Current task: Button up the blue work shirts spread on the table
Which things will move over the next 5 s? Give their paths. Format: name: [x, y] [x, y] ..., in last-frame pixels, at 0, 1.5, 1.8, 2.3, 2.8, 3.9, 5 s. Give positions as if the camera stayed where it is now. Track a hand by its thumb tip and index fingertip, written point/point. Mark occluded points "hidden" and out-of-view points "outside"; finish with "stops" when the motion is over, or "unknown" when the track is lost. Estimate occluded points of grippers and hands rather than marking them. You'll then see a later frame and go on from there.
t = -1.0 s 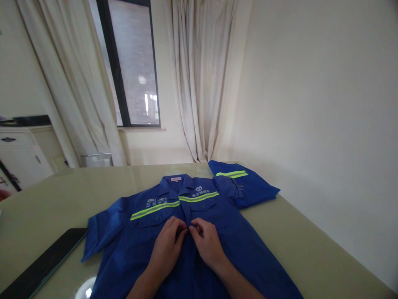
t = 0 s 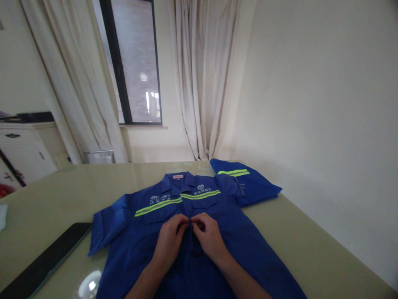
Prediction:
blue work shirt with reflective stripes: [189, 234] [187, 249] [191, 259] [195, 251] [193, 247] [193, 248] [192, 257]
left hand: [187, 223]/[190, 226] [180, 226]/[182, 210] [188, 252]/[195, 231] [189, 223]/[190, 221] [188, 220]/[191, 221] [187, 224]/[192, 219] [184, 226]/[186, 212]
right hand: [194, 224]/[189, 224] [186, 231]/[192, 213] [184, 224]/[194, 222] [199, 213]/[199, 222] [194, 219]/[190, 218] [194, 217]/[193, 221] [189, 218]/[191, 204]

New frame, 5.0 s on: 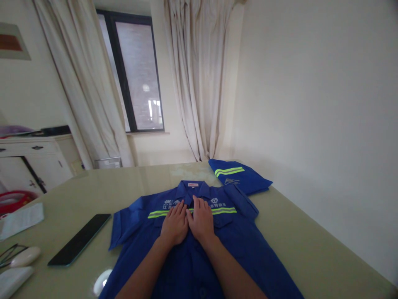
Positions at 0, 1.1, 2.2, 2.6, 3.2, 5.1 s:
blue work shirt with reflective stripes: [193, 241] [192, 233] [192, 239] [196, 238] [194, 236] [200, 253]
left hand: [185, 216]/[187, 206] [127, 217]/[124, 210] [167, 220]/[165, 206] [167, 219]/[165, 206] [171, 222]/[167, 208] unknown
right hand: [189, 209]/[191, 197] [181, 208]/[183, 197] [214, 185]/[217, 182] unknown

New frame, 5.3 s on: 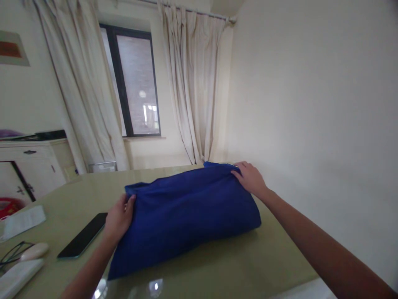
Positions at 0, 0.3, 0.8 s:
blue work shirt with reflective stripes: [188, 216] [184, 221] [195, 249]
left hand: [132, 199]/[132, 200] [129, 219]/[126, 222] [127, 244]/[127, 233]
right hand: [233, 170]/[233, 168] [235, 200]/[238, 198] [244, 220]/[245, 219]

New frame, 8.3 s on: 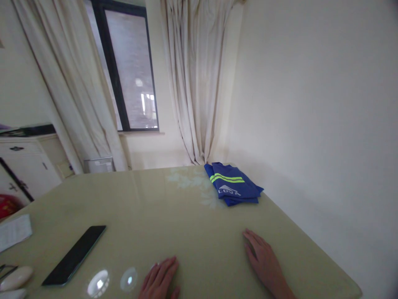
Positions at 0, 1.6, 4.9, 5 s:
blue work shirt with reflective stripes: [234, 183] [209, 230] [186, 235] [186, 235]
left hand: [171, 283]/[178, 264] [216, 261]/[225, 245] [167, 264]/[168, 244] [177, 259]/[176, 238]
right hand: [246, 244]/[242, 233] [244, 232]/[236, 225] [243, 244]/[236, 235] [220, 251]/[217, 235]

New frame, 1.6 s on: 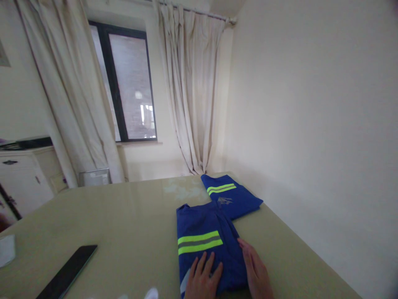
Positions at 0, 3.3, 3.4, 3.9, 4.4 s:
blue work shirt with reflective stripes: [208, 245] [184, 251] [183, 252] [182, 231] [182, 233]
left hand: [216, 281]/[225, 262] [162, 287]/[164, 263] [174, 280]/[172, 255] [161, 218]/[160, 214] [165, 221]/[164, 213]
right hand: [244, 246]/[236, 238] [243, 260]/[236, 249] [220, 270]/[217, 251] [198, 220]/[200, 215] [201, 215]/[203, 208]

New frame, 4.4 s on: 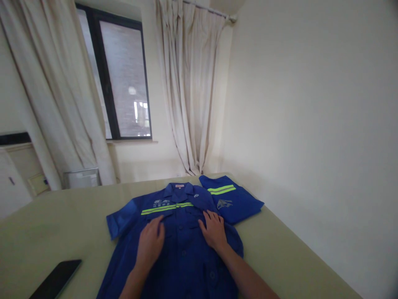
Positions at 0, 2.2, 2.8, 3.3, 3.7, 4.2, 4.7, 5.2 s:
left hand: [162, 228]/[161, 218] [180, 284]/[177, 289] [175, 269]/[176, 274] [176, 270]/[177, 274] [176, 270]/[177, 276] [176, 274]/[177, 281] [177, 270]/[177, 274] [174, 281]/[174, 288]
right hand: [200, 219]/[202, 212] [191, 294]/[187, 293] [178, 282]/[176, 286] [176, 278]/[177, 285] [177, 277]/[178, 287] [178, 279]/[179, 287] [178, 274]/[180, 281] [181, 259]/[178, 256]

